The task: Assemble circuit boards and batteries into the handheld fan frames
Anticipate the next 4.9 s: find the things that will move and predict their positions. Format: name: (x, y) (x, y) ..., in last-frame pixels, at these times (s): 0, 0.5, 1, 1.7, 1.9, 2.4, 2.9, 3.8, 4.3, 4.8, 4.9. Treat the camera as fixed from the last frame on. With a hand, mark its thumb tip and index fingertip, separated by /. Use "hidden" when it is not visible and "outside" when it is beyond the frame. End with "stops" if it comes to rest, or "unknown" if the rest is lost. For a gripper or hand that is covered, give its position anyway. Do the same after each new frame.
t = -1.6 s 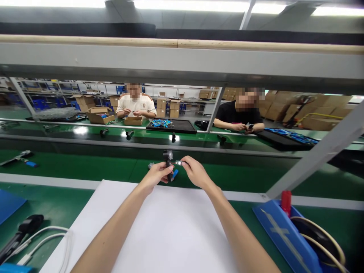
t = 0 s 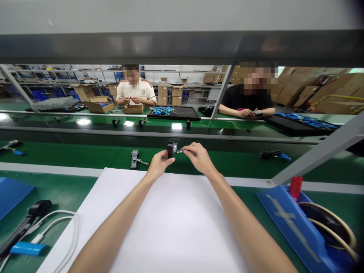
black handheld fan frame with circuit board and blue battery: (171, 151) (163, 158) (158, 161) (147, 161) (147, 161) (147, 161) (147, 161) (127, 158) (123, 157) (117, 155) (115, 155)
left hand: (176, 158)/(174, 155) (166, 161)/(165, 162) (156, 162)/(157, 160) (178, 170)/(180, 169) (190, 186)/(192, 186) (189, 185)/(192, 184) (189, 185)/(192, 185) (131, 162)/(125, 165) (122, 162)/(117, 162) (115, 162)/(110, 160) (113, 162)/(108, 160)
right hand: (184, 151)/(181, 151) (188, 156)/(182, 150) (188, 156)/(182, 153) (189, 159)/(186, 158) (190, 160)/(187, 159) stops

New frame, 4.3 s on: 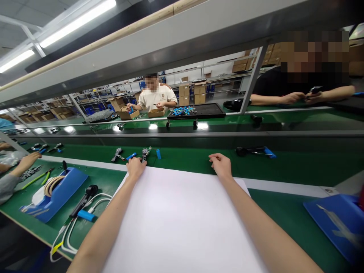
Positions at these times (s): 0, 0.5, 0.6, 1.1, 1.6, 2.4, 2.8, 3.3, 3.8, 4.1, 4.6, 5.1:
black handheld fan frame with circuit board and blue battery: (144, 155) (140, 154) (138, 154) (104, 151) stops
black handheld fan frame with circuit board and blue battery: (249, 152) (249, 152) (249, 152) (249, 152) (221, 148) (135, 137) (150, 149) (155, 162) (148, 159) (154, 151) (172, 142) (174, 142)
left hand: (145, 161)/(141, 160) (140, 161)/(136, 159) (138, 160)/(134, 159) (159, 153)/(159, 144) (201, 176)/(203, 175) (170, 137)/(189, 147) (171, 136)/(173, 139) (150, 141)/(160, 145) (157, 152)/(156, 146) (170, 143)/(168, 129) (173, 133)/(188, 139) (177, 135)/(186, 144)
right hand: (213, 159)/(209, 157) (212, 159)/(209, 158) (212, 159)/(209, 158) (212, 159)/(209, 158) (226, 153)/(225, 149) (192, 141)/(194, 143) (186, 147)/(192, 160) (168, 169)/(174, 175) (168, 169)/(169, 175) (181, 157)/(183, 161) (194, 146)/(195, 149) (195, 146)/(196, 150)

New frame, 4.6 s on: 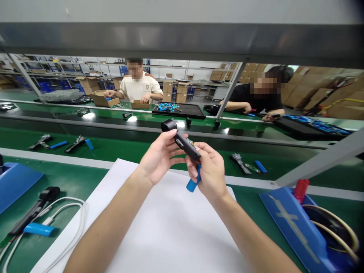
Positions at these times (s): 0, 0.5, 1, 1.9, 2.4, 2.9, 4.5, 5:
black handheld fan frame with circuit board and blue battery: (181, 140) (182, 139) (179, 140) (176, 138) (177, 139) (178, 137) (299, 137) hidden
left hand: (175, 128)/(187, 137) (182, 132)/(188, 142) (185, 136)/(185, 143) (182, 137)/(185, 136) (181, 140)/(184, 135) (181, 140)/(184, 133) (161, 128)/(159, 122) (155, 129)/(155, 127)
right hand: (194, 145)/(193, 148) (196, 145)/(195, 149) (195, 148)/(193, 151) (197, 145)/(197, 150) (195, 147)/(195, 153) (195, 147)/(191, 150) (284, 135)/(264, 120) unknown

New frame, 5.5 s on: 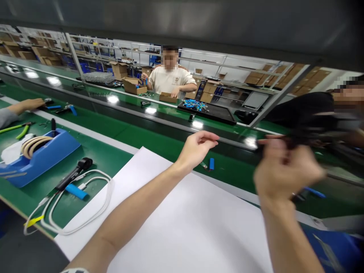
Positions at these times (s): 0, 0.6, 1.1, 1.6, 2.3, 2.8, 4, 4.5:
black handheld fan frame with circuit board and blue battery: hidden (212, 145) (208, 155) (209, 157) (195, 155) hidden hidden (194, 146)
black handheld fan frame with circuit board and blue battery: (299, 196) (299, 196) (299, 196) (299, 196) (268, 180) (316, 164) (254, 138) (252, 140)
left hand: (216, 144)/(219, 141) (220, 147)/(214, 144) (213, 151)/(213, 153) (216, 156)/(214, 158) (200, 153)/(195, 153) (225, 153)/(225, 148) (249, 137)/(234, 140) (241, 135)/(242, 141)

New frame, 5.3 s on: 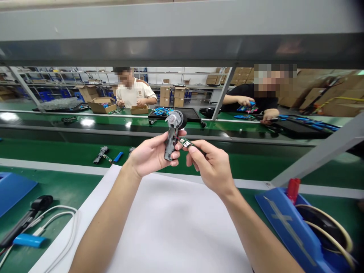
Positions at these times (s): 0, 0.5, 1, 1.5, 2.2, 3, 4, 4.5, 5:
black handheld fan frame with circuit board and blue battery: (173, 134) (175, 132) (173, 132) (173, 132) (174, 133) (174, 133) (176, 134) (174, 137) (151, 121)
left hand: (169, 131)/(184, 134) (175, 136)/(182, 134) (173, 136)/(183, 129) (173, 136)/(183, 129) (173, 136)/(183, 129) (173, 136)/(183, 129) (173, 134)/(185, 131) (175, 139)/(184, 137) (161, 125)/(154, 129)
right hand: (190, 146)/(184, 151) (192, 144)/(185, 150) (188, 146)/(183, 153) (188, 146)/(182, 152) (188, 146)/(183, 153) (188, 146)/(183, 153) (189, 144)/(184, 152) (188, 144)/(183, 150) (157, 182)/(161, 172)

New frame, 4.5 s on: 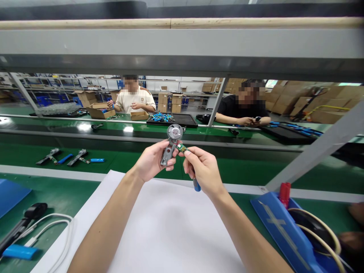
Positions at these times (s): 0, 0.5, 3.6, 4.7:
black handheld fan frame with circuit board and blue battery: (171, 144) (145, 130) (166, 179) (164, 185)
left hand: (173, 145)/(181, 144) (159, 132)/(152, 135) unknown
right hand: (185, 150)/(180, 156) (155, 187)/(158, 177) (163, 193)/(167, 187) (157, 188)/(157, 185)

